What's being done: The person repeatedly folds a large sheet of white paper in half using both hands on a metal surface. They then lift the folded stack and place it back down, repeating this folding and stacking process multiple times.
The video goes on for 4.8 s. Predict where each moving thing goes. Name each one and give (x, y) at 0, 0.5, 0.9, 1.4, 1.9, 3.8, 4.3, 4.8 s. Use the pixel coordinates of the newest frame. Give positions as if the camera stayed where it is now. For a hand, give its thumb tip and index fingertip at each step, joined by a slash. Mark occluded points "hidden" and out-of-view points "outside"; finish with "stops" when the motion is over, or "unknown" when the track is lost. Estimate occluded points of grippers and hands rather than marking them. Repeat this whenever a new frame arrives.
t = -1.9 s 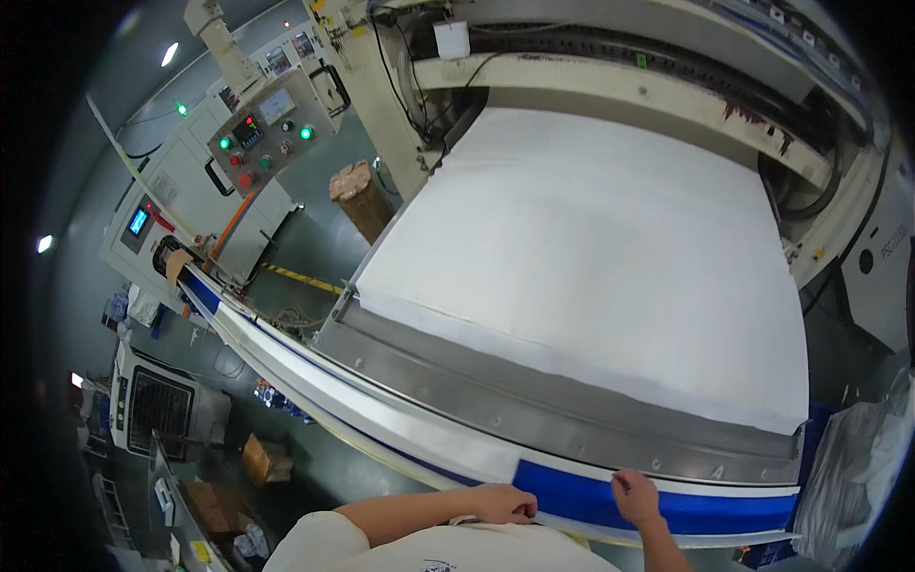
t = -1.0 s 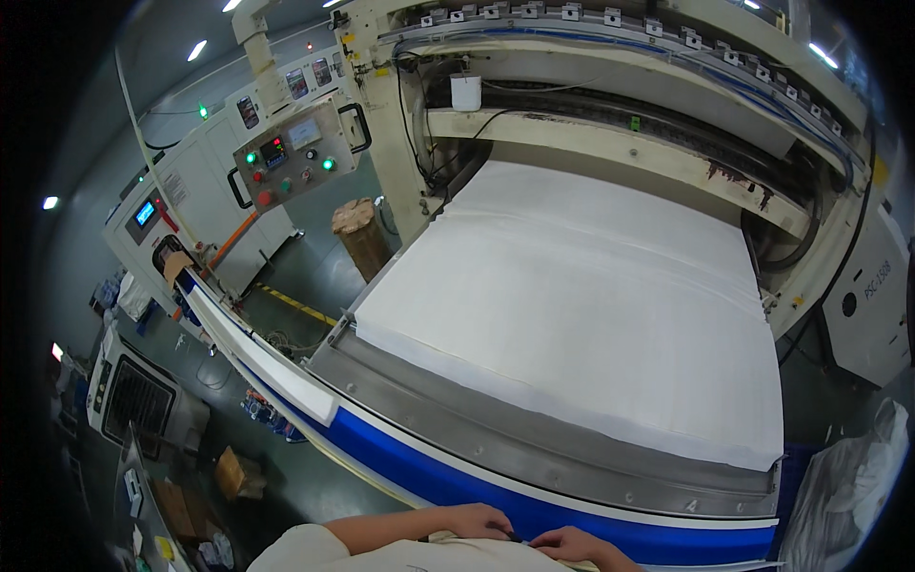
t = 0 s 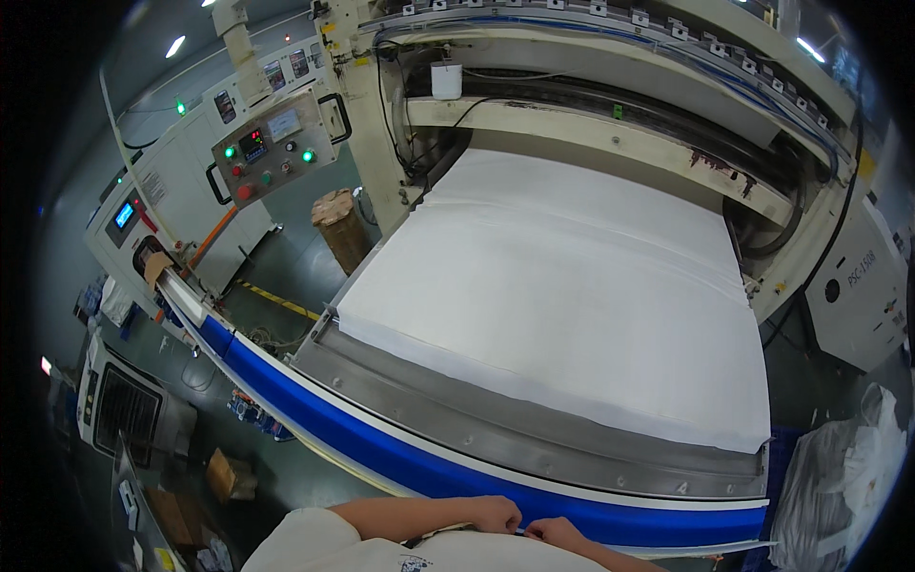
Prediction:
white folded paper bundle: (532, 386) (532, 386) (532, 386) (532, 386) (532, 386) (479, 393) (479, 418) (540, 447)
left hand: (510, 539)/(505, 531) (511, 542)/(512, 532) (503, 531)/(503, 528) (453, 453)/(452, 455) (372, 363)/(370, 350) (351, 338)/(351, 326) (336, 339)/(350, 326) (313, 321)/(319, 321)
right hand: (526, 539)/(527, 538) (522, 546)/(522, 544) (519, 529)/(520, 534) (503, 473)/(506, 477) (393, 335)/(398, 336) (372, 306)/(378, 307) (495, 375)/(510, 389) (704, 424)/(707, 444)

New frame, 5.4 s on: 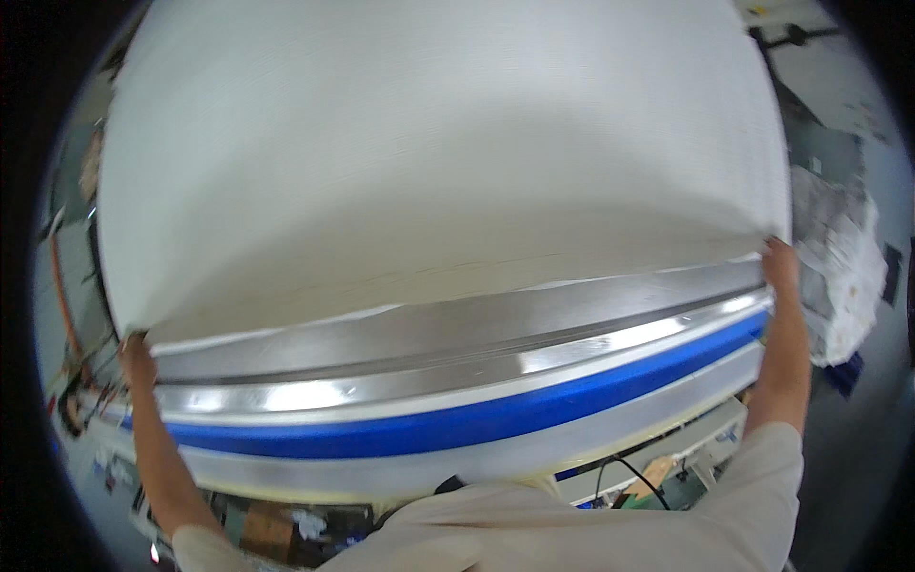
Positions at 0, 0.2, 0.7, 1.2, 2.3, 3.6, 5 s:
white folded paper bundle: (465, 280) (425, 285) (433, 363) (454, 421) (396, 402) (396, 402) hidden
white folded paper bundle: hidden hidden hidden (395, 225) (395, 225) (264, 242) (350, 256)
left hand: (136, 353)/(136, 345) (138, 349)/(141, 337) (120, 420)/(123, 401) (201, 453)/(202, 447) (183, 373)/(171, 363) (154, 341)/(131, 331) (154, 360)/(144, 325)
right hand: (760, 248)/(759, 235) (774, 253)/(769, 236) (800, 293)/(795, 281) (757, 345)/(757, 344) (676, 331)/(680, 329) (136, 287)/(141, 278) (346, 264)/(375, 248)

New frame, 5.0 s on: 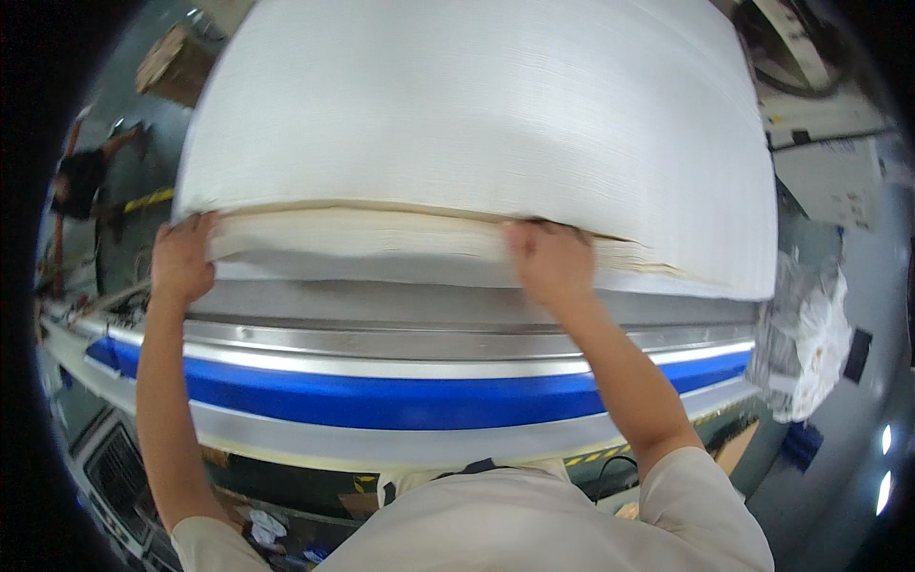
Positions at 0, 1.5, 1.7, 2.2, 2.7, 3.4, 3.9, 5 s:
white folded paper bundle: (450, 243) (523, 323) (512, 391) (479, 410) (516, 404) (422, 396) stops
white folded paper bundle: hidden hidden hidden (472, 206) (472, 206) (472, 206) (472, 206) (323, 209)
left hand: (203, 261)/(211, 216) (130, 297)/(140, 280) (165, 365)/(174, 357) (201, 374)/(197, 373) (345, 322)/(346, 305) (259, 274)/(247, 257) (282, 266)/(268, 247) (222, 217)/(206, 194)
right hand: (520, 232)/(530, 232) (785, 344)/(783, 334) (769, 371)/(763, 363) (743, 393)/(744, 393) (714, 401)/(711, 393) (677, 363)/(680, 361) (297, 201)/(310, 194) (239, 163)/(250, 154)

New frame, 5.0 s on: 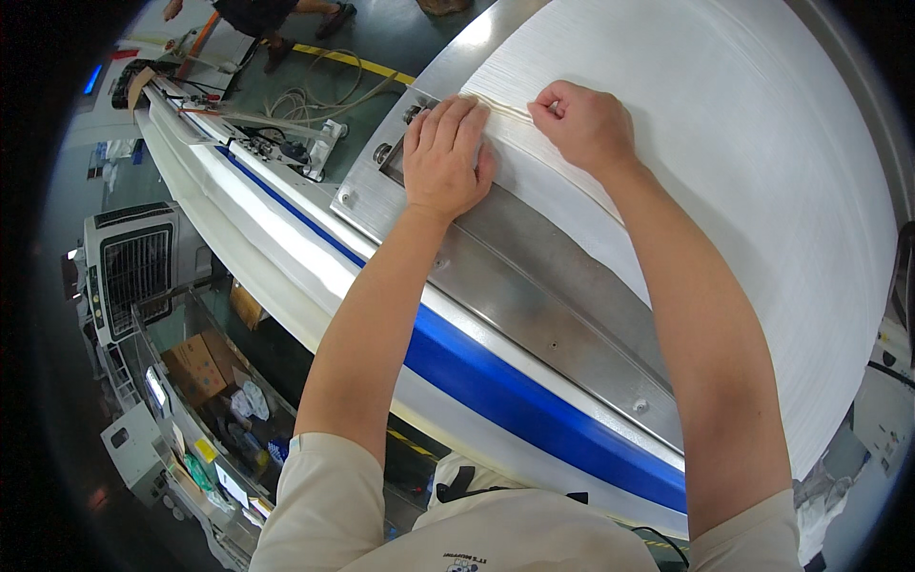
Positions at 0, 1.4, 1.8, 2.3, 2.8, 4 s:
white folded paper bundle: (600, 217) (707, 368) (719, 400) (674, 339) (659, 293) (606, 237)
left hand: (483, 142)/(486, 107) (382, 108)/(393, 103) (360, 105)/(367, 101) (424, 150)/(444, 117) (453, 166)/(465, 125) (456, 181)/(469, 147)
right hand: (535, 106)/(547, 106) (789, 440)/(775, 450) (783, 474)/(780, 475) (780, 485)/(791, 474) (745, 361)/(750, 345) (541, 128)/(549, 129)

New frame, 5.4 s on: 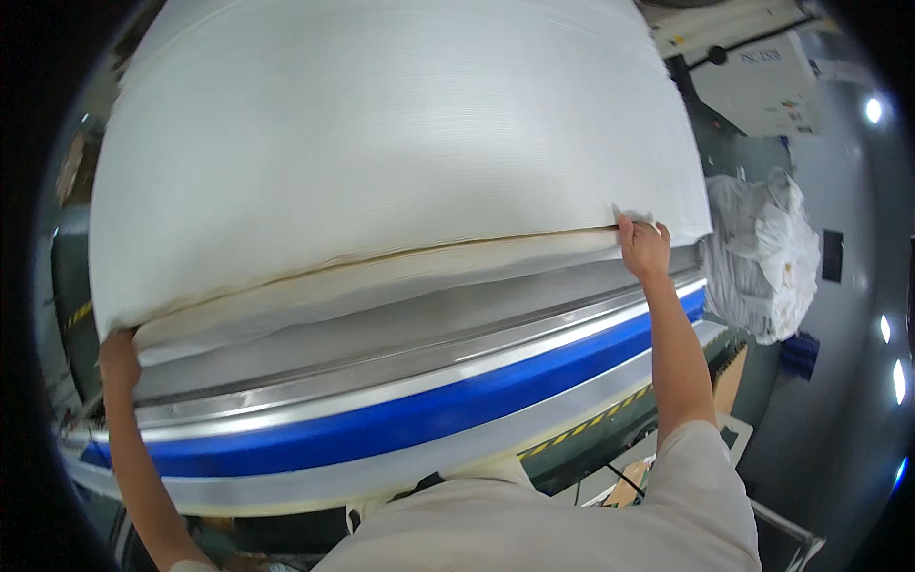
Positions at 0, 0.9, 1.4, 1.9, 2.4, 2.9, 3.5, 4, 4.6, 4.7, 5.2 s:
white folded paper bundle: (400, 275) (411, 294) (433, 410) (402, 428) (441, 408) (343, 427) stops
white folded paper bundle: hidden hidden hidden (377, 242) (377, 242) (377, 242) (377, 242) (377, 242) (296, 226) (300, 230) (325, 243)
left hand: (123, 351)/(127, 336) (104, 370)/(110, 347) (151, 477)/(156, 464) (157, 456)/(155, 462) (167, 401)/(160, 392) (159, 373)/(148, 364) (180, 353)/(170, 341) (176, 355)/(158, 340) (136, 339)/(117, 319) (136, 339)/(118, 322) (144, 349)/(132, 332)
right hand: (618, 216)/(622, 235) (719, 242)/(713, 231) (717, 305)/(711, 298) (699, 326)/(700, 326) (655, 357)/(650, 344) (606, 324)/(609, 322) (157, 300)/(164, 291) (130, 285)/(134, 276) (129, 277)/(134, 270) (128, 277)/(134, 269) (129, 284)/(134, 273)

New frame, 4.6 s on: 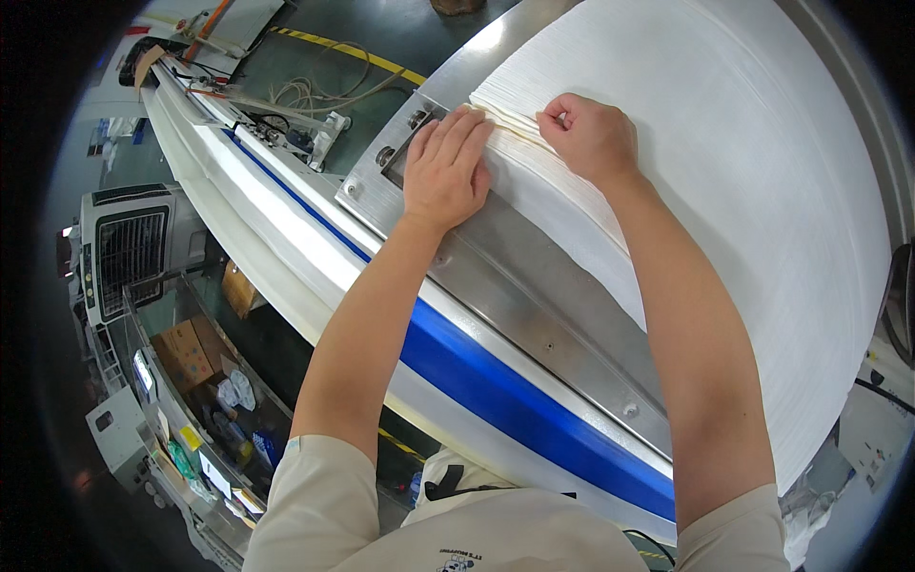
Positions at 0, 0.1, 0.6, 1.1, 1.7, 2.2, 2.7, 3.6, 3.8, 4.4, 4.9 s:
white folded paper bundle: (600, 222) (600, 228) (606, 257) (603, 284) (595, 257) (589, 264) (588, 304) (604, 369) (587, 361) (544, 407) (504, 426)
left hand: (476, 159)/(491, 121) (477, 159)/(488, 126) (469, 176)/(485, 151) (446, 167)/(465, 124) (456, 169)/(480, 131) (450, 177)/(463, 156) (423, 180)/(463, 148) (346, 100)/(350, 96) (359, 117)/(370, 110) (292, 203)/(310, 198) (298, 274)/(298, 266)
right hand: (546, 117)/(554, 120) (547, 116)/(555, 119) (548, 126)/(557, 125) (677, 354)/(687, 342) (634, 284)/(644, 276) (551, 171)/(565, 169) (631, 304)/(636, 308) (755, 491)/(759, 486) (758, 502)/(762, 494) (750, 539)/(753, 530) (712, 546)/(712, 548)

